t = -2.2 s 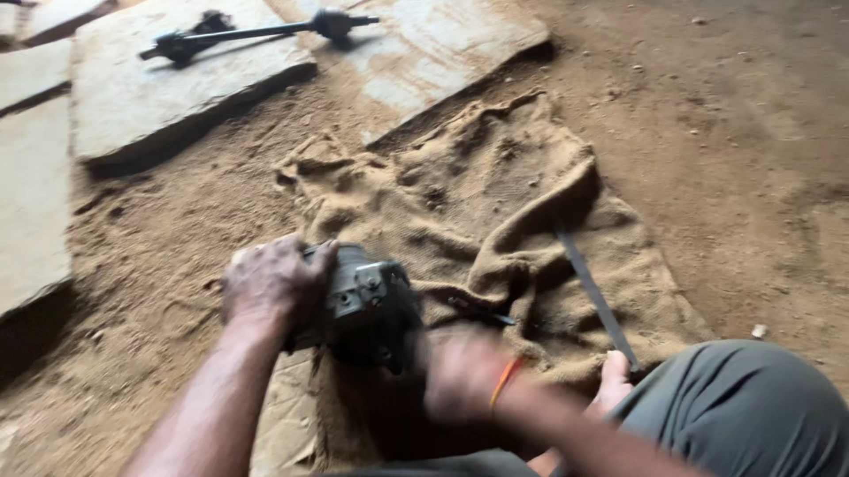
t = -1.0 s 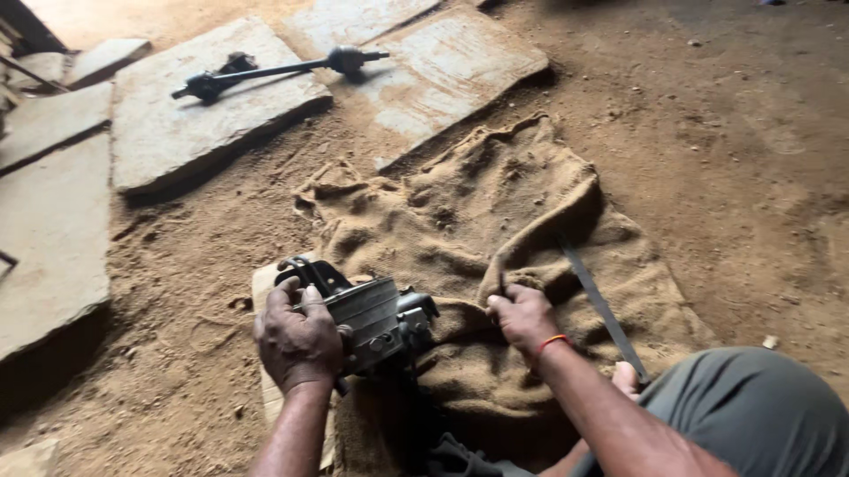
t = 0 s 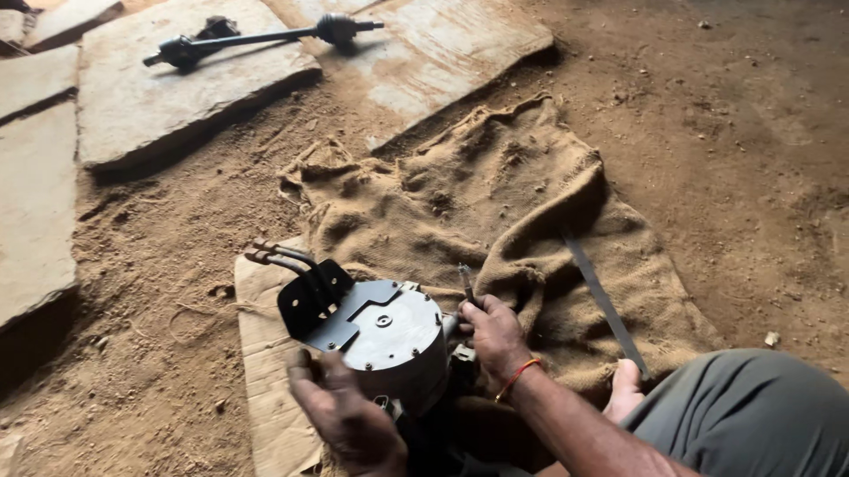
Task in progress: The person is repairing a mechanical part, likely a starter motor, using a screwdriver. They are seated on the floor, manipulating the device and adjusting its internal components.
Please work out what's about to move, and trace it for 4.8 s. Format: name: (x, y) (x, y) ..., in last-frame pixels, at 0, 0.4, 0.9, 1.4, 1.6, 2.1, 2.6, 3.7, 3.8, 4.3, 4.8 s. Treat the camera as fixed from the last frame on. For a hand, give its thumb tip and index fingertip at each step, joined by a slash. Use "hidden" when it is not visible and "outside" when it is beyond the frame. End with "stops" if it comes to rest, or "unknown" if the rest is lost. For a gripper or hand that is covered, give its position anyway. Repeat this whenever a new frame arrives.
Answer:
grey metal motor unit with black bracket: (382, 344) (392, 359) (401, 359) (394, 326) (393, 332) (411, 327) (418, 319) (405, 307) stops
small thin screwdriver: (468, 288) (469, 299) (468, 295) (481, 259) (466, 276) (491, 276) (479, 268) (402, 298) (414, 306) (389, 298) (374, 289)
left hand: (328, 354)/(302, 352) (329, 338)/(343, 327) (329, 353)/(336, 339) (333, 323)/(363, 311) (332, 318)/(367, 311) (402, 324)/(374, 308) (408, 316)/(366, 308) (447, 332)/(354, 300) (445, 334)/(351, 301) (451, 343)/(348, 296) (441, 345)/(350, 298)
right hand: (465, 302)/(459, 307) (467, 317)/(462, 324) (471, 314)/(463, 320) (484, 283)/(470, 286) (470, 297)/(454, 301) (492, 298)/(483, 299) (492, 275)/(484, 266) (420, 306)/(427, 305) (431, 319)/(440, 323) (411, 305)/(410, 300) (389, 308)/(393, 303)

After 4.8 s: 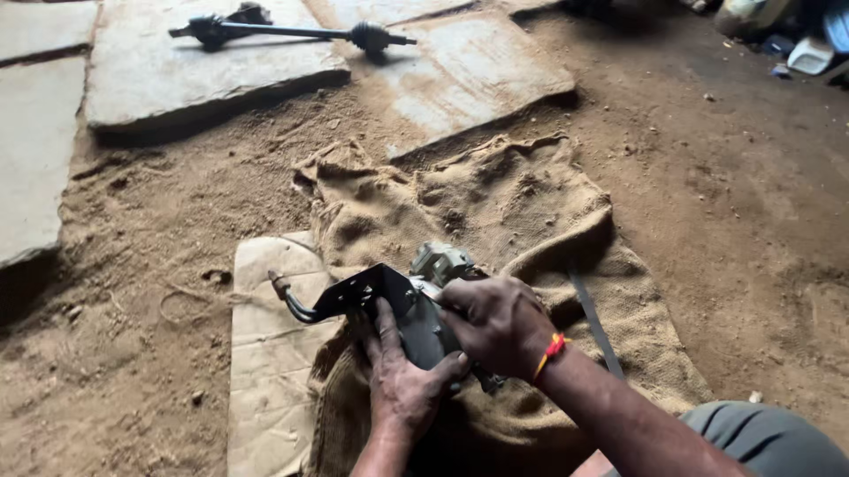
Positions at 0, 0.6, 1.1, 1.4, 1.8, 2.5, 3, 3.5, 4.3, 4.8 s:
grey metal motor unit with black bracket: (424, 321) (419, 326) (425, 324) (441, 332) (438, 353) (445, 301) (431, 322) (424, 321) stops
small thin screwdriver: (431, 291) (425, 291) (464, 322) (483, 231) (467, 273) (526, 233) (535, 247) (454, 340) (409, 299) hidden
left hand: (462, 366)/(374, 300) (467, 363)/(376, 301) (459, 361)/(370, 303) (369, 309)/(353, 313) (327, 307)/(364, 313) (325, 278)/(346, 261) (322, 295)/(328, 278) (325, 299)/(330, 283) stops
right hand: (433, 315)/(434, 311) (435, 306)/(438, 306) (478, 326)/(472, 318) (492, 235)/(491, 239) (480, 276)/(468, 282) (545, 238)/(528, 247) (549, 276)/(533, 259) (477, 374)/(469, 342) (437, 332)/(417, 307) (437, 354)/(426, 314)

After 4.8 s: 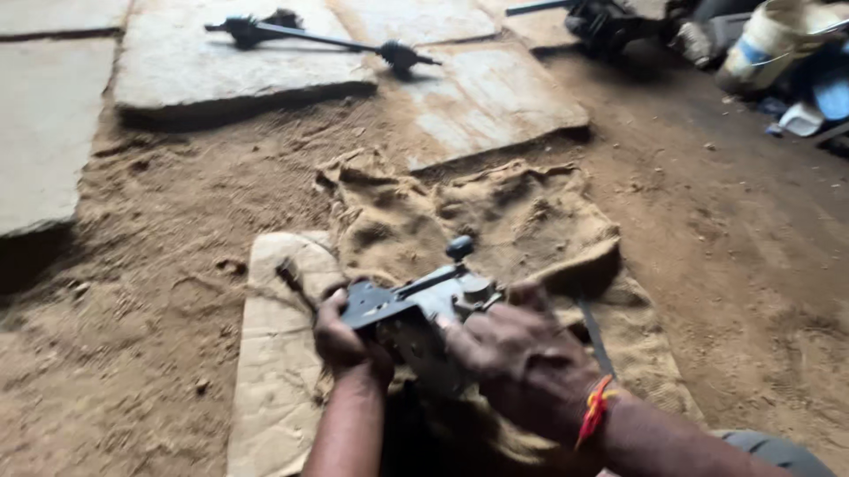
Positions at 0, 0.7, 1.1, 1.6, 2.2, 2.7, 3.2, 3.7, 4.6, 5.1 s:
grey metal motor unit with black bracket: (427, 329) (412, 330) (407, 329) (415, 312) (411, 305) (429, 317) (422, 318) (411, 312) stops
small thin screwdriver: hidden hidden (411, 299) (445, 304) (436, 299) (449, 302) (440, 298) (437, 298) (438, 293) (419, 303)
left hand: (334, 294)/(342, 279) (325, 297)/(335, 282) (323, 303)/(340, 284) (316, 305)/(323, 300) (312, 306)/(324, 299) (332, 310)/(339, 299) (326, 305)/(336, 288) (318, 304)/(334, 292) (322, 304)/(340, 292) (311, 303)/(326, 303)
right hand: (451, 360)/(442, 319) (452, 341)/(444, 329) (427, 335)/(420, 310) (462, 339)/(448, 310) (464, 340)/(440, 305) (484, 342)/(452, 292) (466, 344)/(442, 303) (468, 348)/(453, 306) (468, 339)/(451, 305) (455, 358)/(443, 314)

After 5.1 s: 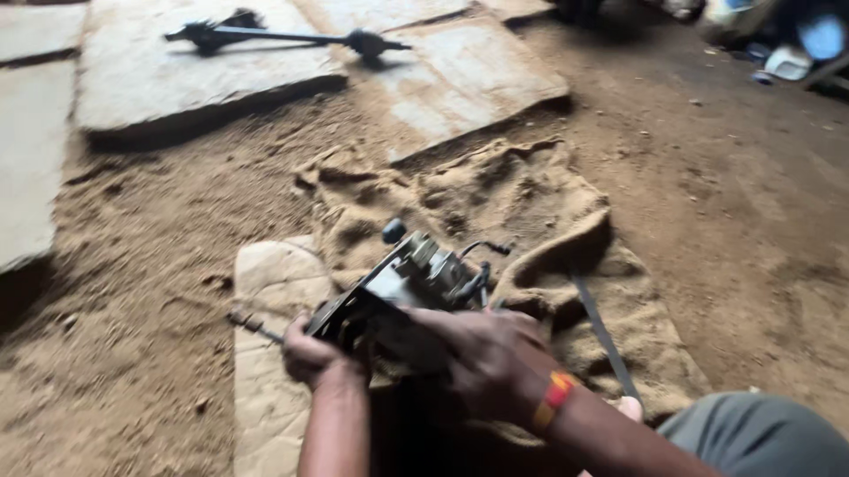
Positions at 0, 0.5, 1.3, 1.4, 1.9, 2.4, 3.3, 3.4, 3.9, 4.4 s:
small thin screwdriver: (402, 309) (440, 317) (422, 314) (452, 325) (442, 313) (405, 299) (457, 302) (452, 270) (437, 287) (456, 282)
left hand: (300, 317)/(317, 315) (298, 323)/(314, 314) (301, 323)/(318, 317) (300, 324)/(317, 320) (304, 320)/(319, 313) (300, 326)/(320, 312) (294, 334)/(323, 313) (300, 323)/(319, 325) (312, 323)/(330, 314) (304, 323)/(326, 319)
right hand: (443, 361)/(427, 318) (469, 362)/(457, 320) (478, 348)/(441, 315) (483, 352)/(457, 318) (474, 355)/(441, 321) (439, 329)/(421, 302) (472, 322)/(457, 293) (460, 301)/(451, 269) (467, 320)/(450, 293) (488, 311)/(477, 285)

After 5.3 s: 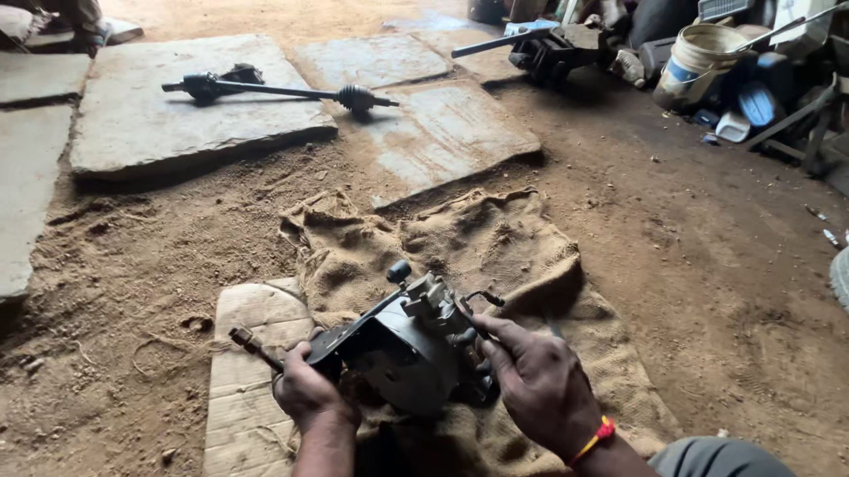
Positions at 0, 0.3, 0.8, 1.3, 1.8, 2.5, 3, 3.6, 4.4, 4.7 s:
grey metal motor unit with black bracket: (409, 350) (421, 345) (457, 344) (467, 350) (443, 349) (434, 345) (424, 347) (414, 341) (415, 338) (424, 334)
small thin screwdriver: (471, 319) (487, 304) (516, 301) (540, 320) (484, 313) (479, 328) (451, 304) (453, 289) (446, 312) (455, 306)
left hand: (302, 340)/(314, 323) (311, 334)/(229, 334) (431, 371)/(419, 332) (443, 380)/(436, 349) (406, 401)/(419, 345) (400, 396)/(407, 344) (398, 395)/(403, 348) (394, 394)/(397, 346) (391, 385)/(396, 341) (397, 383)/(402, 338)
right hand: (485, 338)/(471, 309) (504, 326)/(488, 302) (528, 322)/(515, 303) (561, 344)/(545, 326) (496, 331)/(490, 312) (503, 347)/(495, 330) (478, 330)/(467, 308) (471, 317)/(456, 299) (465, 339)/(456, 319) (468, 327)/(467, 316)

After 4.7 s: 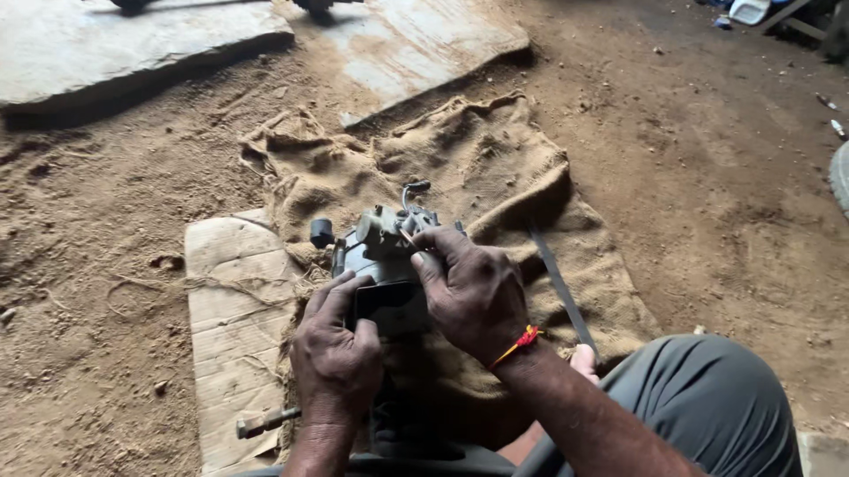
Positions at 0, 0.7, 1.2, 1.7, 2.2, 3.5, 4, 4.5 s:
grey metal motor unit with black bracket: (383, 273) (381, 282) (388, 293) (380, 286) (372, 277) (385, 272) (388, 274) (385, 282)
small thin screwdriver: (410, 241) (392, 225) (419, 265) (404, 232) (402, 239) hidden (404, 256) (394, 259)
left hand: (358, 325)/(361, 279) (366, 331)/(366, 286) (363, 334)/(361, 289) (373, 333)/(375, 285) (356, 325)/(355, 283) (360, 323)/(353, 286) (369, 317)/(364, 283) (365, 314)/(357, 270)
right hand: (425, 262)/(423, 251) (407, 252)/(405, 242) (410, 254)/(408, 243) (422, 253)/(420, 241) (407, 270)/(401, 260) (399, 258)/(400, 246) (415, 247)/(413, 245) (408, 249)/(404, 241)

